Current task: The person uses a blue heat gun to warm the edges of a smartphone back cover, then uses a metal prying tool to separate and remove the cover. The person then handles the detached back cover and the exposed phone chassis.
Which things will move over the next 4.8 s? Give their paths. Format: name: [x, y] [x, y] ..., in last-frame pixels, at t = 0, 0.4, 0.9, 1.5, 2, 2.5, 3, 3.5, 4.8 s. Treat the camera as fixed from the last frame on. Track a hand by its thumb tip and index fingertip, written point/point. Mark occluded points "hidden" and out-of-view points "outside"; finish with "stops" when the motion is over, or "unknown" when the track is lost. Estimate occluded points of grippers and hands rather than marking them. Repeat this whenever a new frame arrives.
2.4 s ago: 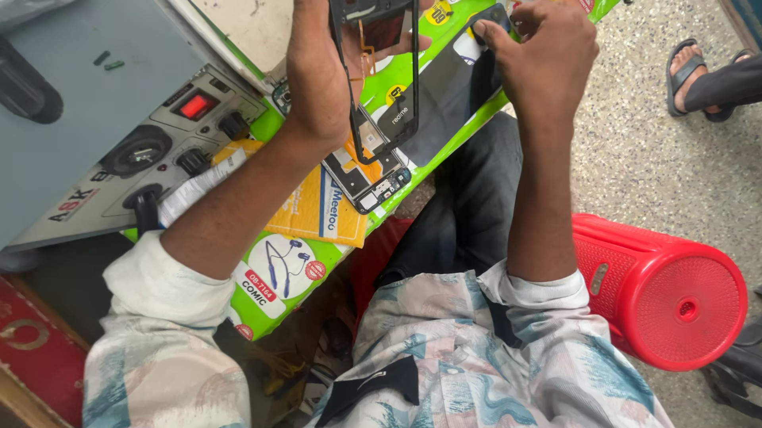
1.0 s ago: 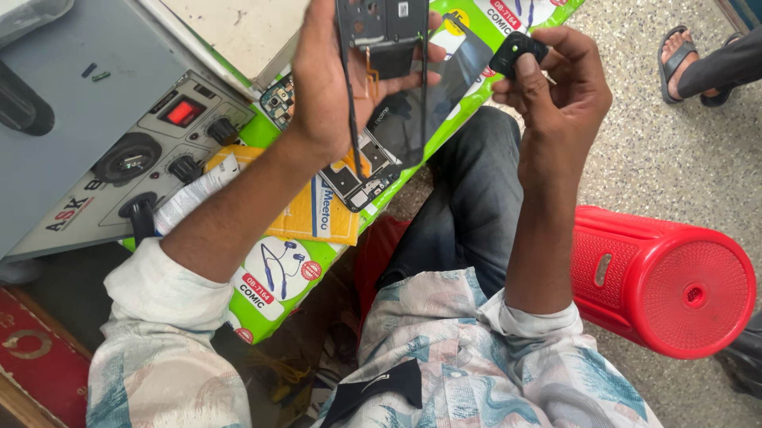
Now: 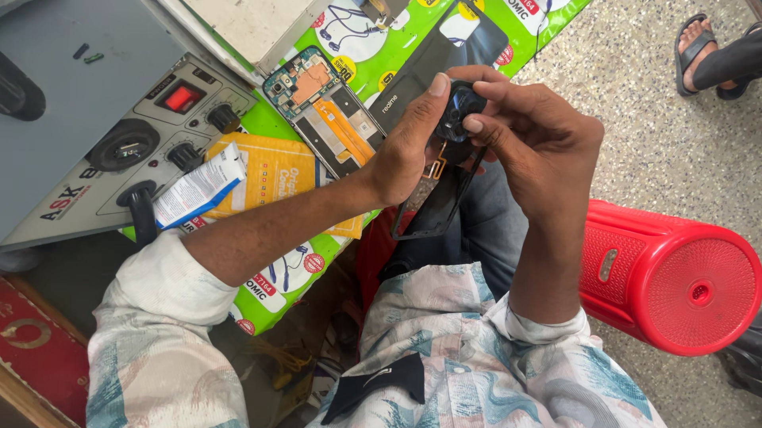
black phone midframe: [444, 160] [448, 163] [446, 154] [450, 151] [453, 157] [450, 169] [366, 54] [358, 62] hidden
small black camera lens cover: [460, 112] [470, 116] [467, 124] [460, 103] [462, 102] [473, 111] hidden hidden [398, 41]
blue Realme back cover: [438, 67] [438, 67] [438, 67] [438, 67] [438, 67] [438, 67] [438, 67] [468, 72] [427, 97]
left hand: [435, 80]/[492, 85] [441, 82]/[494, 86] [423, 55]/[492, 70] [418, 79]/[476, 64] [423, 80]/[483, 75] [433, 84]/[495, 91] outside outside [366, 38]/[407, 10]
right hand: [474, 122]/[485, 93] [463, 132]/[485, 87] [455, 130]/[485, 109] [459, 120]/[481, 102] [443, 121]/[471, 96] [447, 131]/[476, 100] [506, 64]/[527, 40] [457, 110]/[537, 30] [452, 135]/[481, 77]

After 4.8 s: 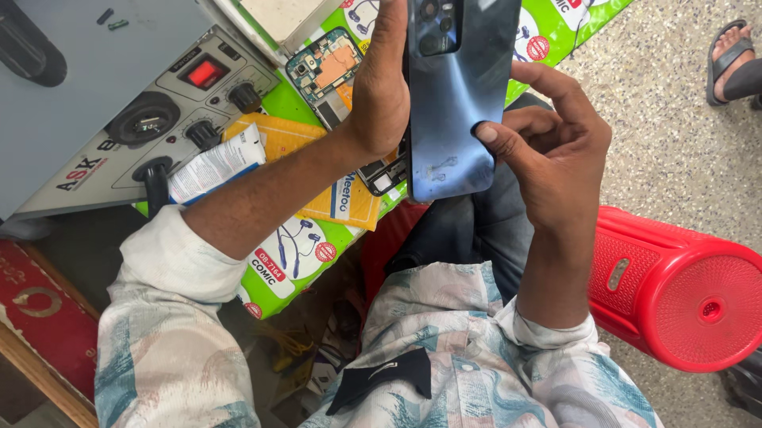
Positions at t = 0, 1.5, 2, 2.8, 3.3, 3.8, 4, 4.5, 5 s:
small black camera lens cover: [436, 26] [517, 9] [463, 8] [454, 2] outside stops
blue Realme back cover: [460, 89] [540, 70] [491, 59] [475, 57] stops
black smartphone with red cable: hidden hidden hidden hidden hidden hidden hidden [694, 92] [603, 23]
left hand: [396, 22]/outside outside/[393, 39] outside/[389, 20] [374, 1]/[357, 63] outside/[412, 22] [406, 9]/[424, 36] [408, 12]/[423, 40] [420, 27]/[440, 48] outside
right hand: [479, 131]/[515, 72] [571, 86]/[578, 59] [519, 65]/[536, 44] [427, 137]/[445, 103] [491, 48]/[512, 32] outside outside outside [567, 161]/[558, 118]

